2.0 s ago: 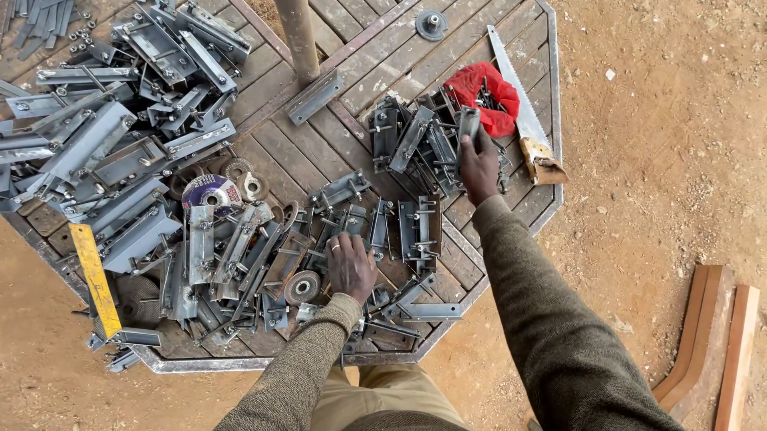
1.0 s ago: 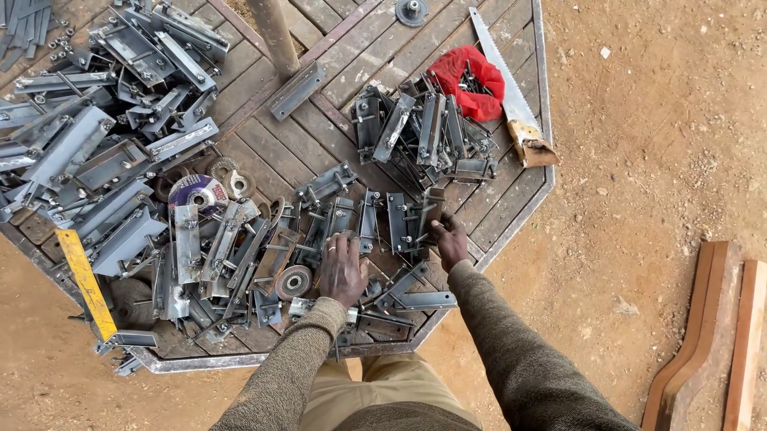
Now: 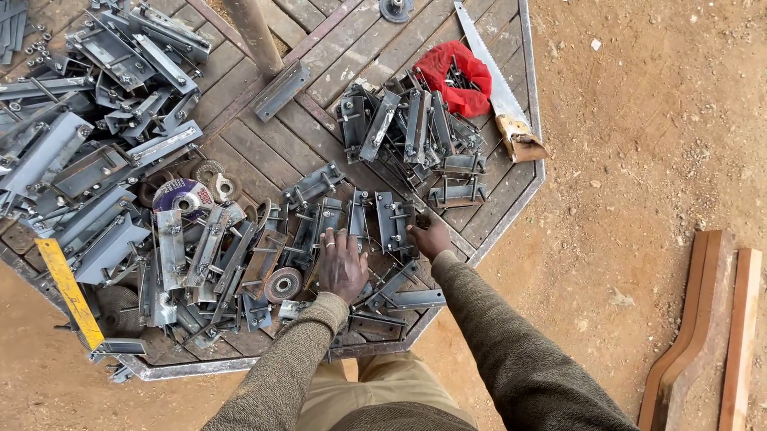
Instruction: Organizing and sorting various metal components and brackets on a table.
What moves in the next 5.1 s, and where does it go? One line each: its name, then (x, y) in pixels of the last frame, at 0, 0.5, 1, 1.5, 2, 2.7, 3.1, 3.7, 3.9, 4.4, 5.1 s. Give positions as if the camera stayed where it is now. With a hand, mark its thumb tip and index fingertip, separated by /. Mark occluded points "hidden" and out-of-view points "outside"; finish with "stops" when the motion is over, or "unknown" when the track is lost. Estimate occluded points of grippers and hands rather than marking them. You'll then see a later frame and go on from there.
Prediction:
dark steel bracket with bolts: (409, 225) (407, 226) (441, 227) (423, 239) (438, 236) (450, 228) (466, 187) (459, 176) stops
gray angle bracket with bolts: (386, 221) (386, 221) (387, 212) (403, 213) (393, 220) (200, 142) (200, 143) (196, 137) (195, 160) stops
left hand: (364, 257)/(352, 238) (386, 256)/(380, 244) (382, 238)/(373, 231) (397, 235)/(386, 221) (387, 232)/(381, 215) (208, 168)/(193, 154) (209, 171)/(190, 156) (223, 168)/(207, 155) (273, 173)/(260, 165) (331, 226)/(313, 221) (326, 228)/(318, 225)
right hand: (407, 227)/(417, 218) (416, 232)/(420, 232) (448, 232)/(452, 231) (433, 246)/(438, 246) (446, 240)/(453, 241) (455, 234)/(460, 236) (473, 187)/(479, 191) (442, 211)/(448, 205) (407, 228)/(411, 222) (338, 222)/(351, 222) (361, 229)/(366, 228)

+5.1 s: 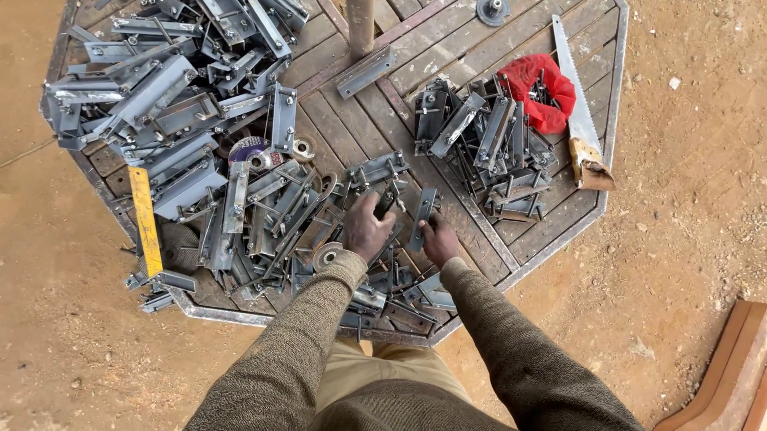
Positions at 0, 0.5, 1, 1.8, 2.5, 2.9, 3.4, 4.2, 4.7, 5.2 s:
gray angle bracket with bolts: (423, 219) (425, 230) (398, 259) (415, 258) (459, 285) (467, 263) (399, 185) (311, 97) (309, 113) (309, 113)
greenish steel bracket with bolts: (386, 202) (366, 225) (368, 241) (368, 237) (453, 101) (446, 108) stops
steel bracket with long bolts: (376, 170) (376, 170) (376, 170) (376, 170) (376, 170) (376, 170) (376, 170) (376, 170) (388, 172) (419, 168)
left hand: (389, 213)/(381, 209) (362, 211)/(366, 193) (349, 224)/(355, 213) (365, 234)/(359, 222) (461, 122)/(444, 97) (452, 167)/(439, 141) (414, 189)/(405, 184) (330, 129)/(302, 102) (382, 186)/(375, 165) (426, 180)/(422, 175)
right hand: (417, 221)/(419, 221) (430, 236)/(426, 230) (401, 263)/(396, 261) (421, 261)/(416, 256) (462, 292)/(456, 291) (471, 269)/(465, 262) (414, 240)/(412, 222) (404, 245)/(403, 237) (401, 251)/(401, 245) (435, 230)/(435, 218)

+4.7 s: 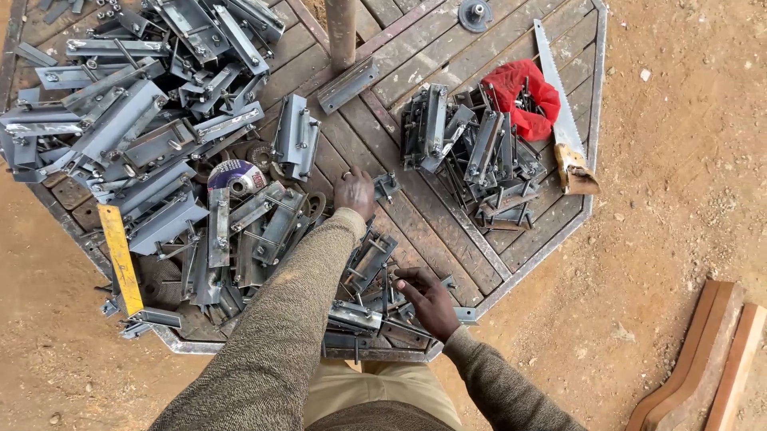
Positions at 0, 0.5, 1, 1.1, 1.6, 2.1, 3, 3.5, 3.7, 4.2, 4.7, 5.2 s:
steel bracket with long bolts: (375, 188) (411, 194) (441, 248) (448, 262) (451, 286) (434, 318) (505, 255) (515, 177) (504, 179) stops
dark gray bracket with bolts: (419, 303) (419, 303) (419, 303) (419, 303) (419, 303) (419, 303) (419, 303) (419, 303) (419, 303) (414, 307) (434, 301) (435, 297)
left hand: (370, 203)/(362, 182) (419, 209)/(414, 201) (457, 262)/(452, 257) (456, 275)/(453, 267) (448, 291)/(441, 282) (435, 321)/(429, 319) (438, 306)/(431, 287) (377, 277)/(365, 269) (374, 293)/(361, 285) (374, 329)/(375, 311) (370, 335)/(376, 315) (435, 327)/(415, 288)
right hand: (397, 279)/(396, 270) (430, 258)/(429, 243) (456, 258)/(454, 223) (455, 271)/(461, 229) (467, 298)/(472, 267) (450, 329)/(454, 305) (503, 267)/(513, 249) (507, 196)/(514, 179) (491, 233)/(506, 207) (428, 310)/(418, 296) (442, 308)/(444, 297) (438, 304)/(437, 299)

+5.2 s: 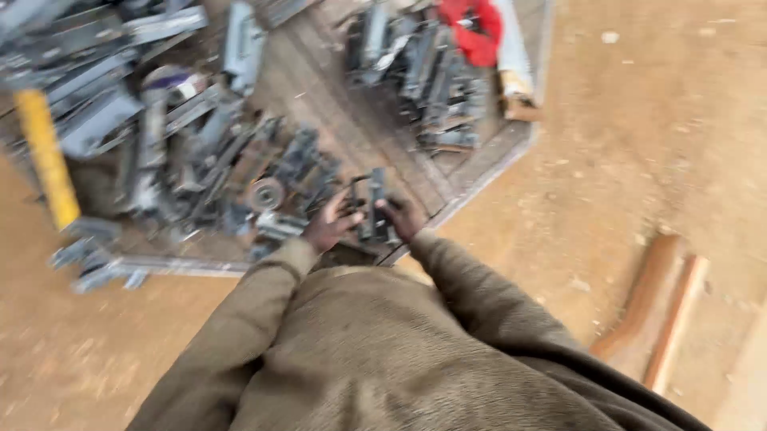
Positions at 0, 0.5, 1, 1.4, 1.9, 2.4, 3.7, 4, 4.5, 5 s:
dark gray bracket with bolts: (376, 201) (363, 199) (422, 170) (466, 123) stops
flat gray plate with holes: (388, 232) (388, 232) (388, 232) (388, 232) (388, 232) (379, 227) (390, 172) (353, 120) (312, 38) outside
rusty brown angle bracket: (355, 249) (355, 249) (355, 249) (355, 249) (355, 249) (355, 249) (361, 240) (342, 199) (280, 171) (252, 191)
left hand: (368, 213)/(354, 188) (353, 202)/(346, 196) (361, 207)/(355, 199) (359, 209)/(352, 204) (356, 221)/(347, 217) (354, 234)/(346, 227) (342, 238)/(344, 237) (330, 201)/(332, 203) (268, 172)/(282, 170) (243, 192)/(259, 198)
right hand: (374, 199)/(377, 200) (358, 215)/(366, 199) (416, 171)/(425, 165) (456, 148)/(477, 124) (441, 184)/(456, 174) (400, 228)/(397, 226) (394, 177)/(394, 175) (355, 125)/(356, 127) (309, 40)/(317, 42) outside

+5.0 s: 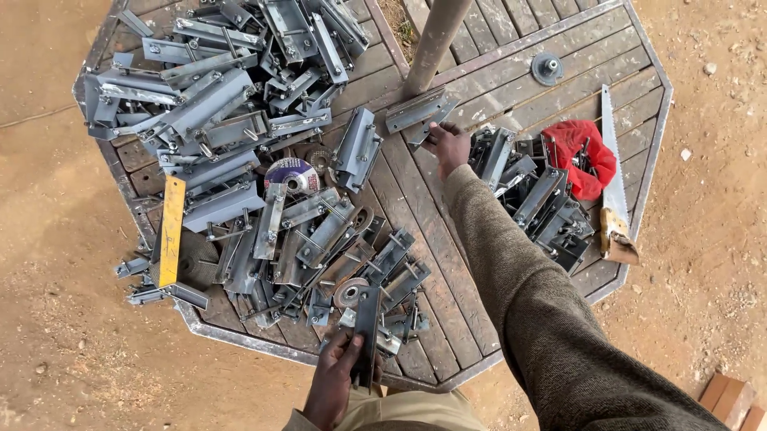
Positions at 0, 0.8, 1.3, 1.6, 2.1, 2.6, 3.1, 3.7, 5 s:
rusty brown angle bracket: (366, 333) (390, 260) (448, 281) (473, 306) (520, 306) (559, 238) (513, 190) stops
thin steel plate with two bolts: (407, 326) (407, 326) (407, 326) (407, 326) (407, 326) (407, 326) (407, 326) (404, 320) (466, 323)
blue-gray bracket with two bolts: (333, 346) (333, 346) (333, 346) (333, 346) (333, 346) (333, 346) (333, 346) (335, 336) (380, 337)
left hand: (360, 337)/(371, 341) (392, 267)/(393, 268) (432, 299)/(424, 290) (462, 325)/(447, 304) (500, 326)/(499, 297) (477, 340)/(468, 313) (396, 289)/(390, 276) (362, 328)/(356, 318) (382, 357)/(368, 333)
right hand: (431, 123)/(435, 125) (414, 235)/(396, 229) (451, 293)/(443, 276) (471, 316)/(463, 297) (527, 318)/(518, 294) (559, 247)/(563, 227) (501, 228)/(510, 210) (405, 328)/(421, 310) (457, 329)/(467, 322)

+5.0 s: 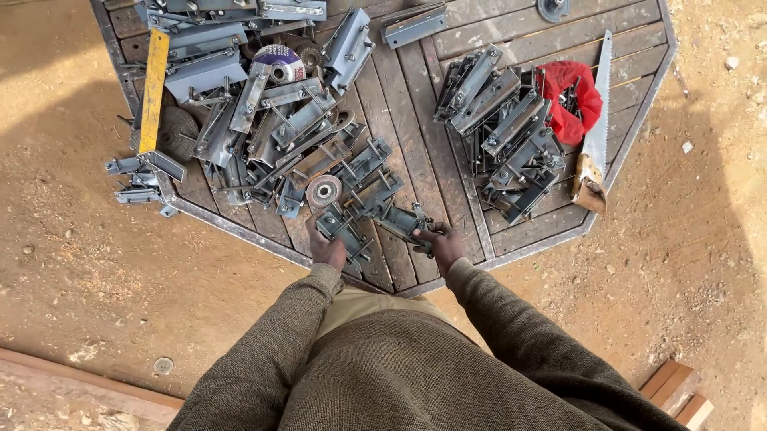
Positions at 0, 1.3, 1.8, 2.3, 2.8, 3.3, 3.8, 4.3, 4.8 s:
greenish steel bracket with bolts: (475, 79) (475, 79) (475, 79) (475, 79) (480, 65) (470, 62) (463, 56) (467, 87) (467, 85)
thin steel plate with two bolts: (423, 227) (452, 184) (469, 197) (484, 203) (493, 212) (491, 222) (491, 228) (481, 230) (480, 232)
blue-gray bracket with two bolts: (342, 232) (350, 229) (359, 223) (386, 226) stops
left hand: (337, 239)/(327, 215) (373, 234)/(344, 222) (381, 229)/(354, 214) (400, 184)/(377, 166) (483, 85)/(474, 64) (469, 79)/(461, 75) (463, 75)/(452, 65) (465, 98)/(457, 86) (474, 90)/(441, 81)
right hand: (413, 230)/(425, 228) (452, 197)/(451, 175) (472, 196)/(467, 188) (484, 206)/(479, 199) (487, 226)/(489, 229) (483, 235)/(487, 233) (485, 240)/(487, 237) (477, 241)/(472, 235) (475, 243)/(471, 238)

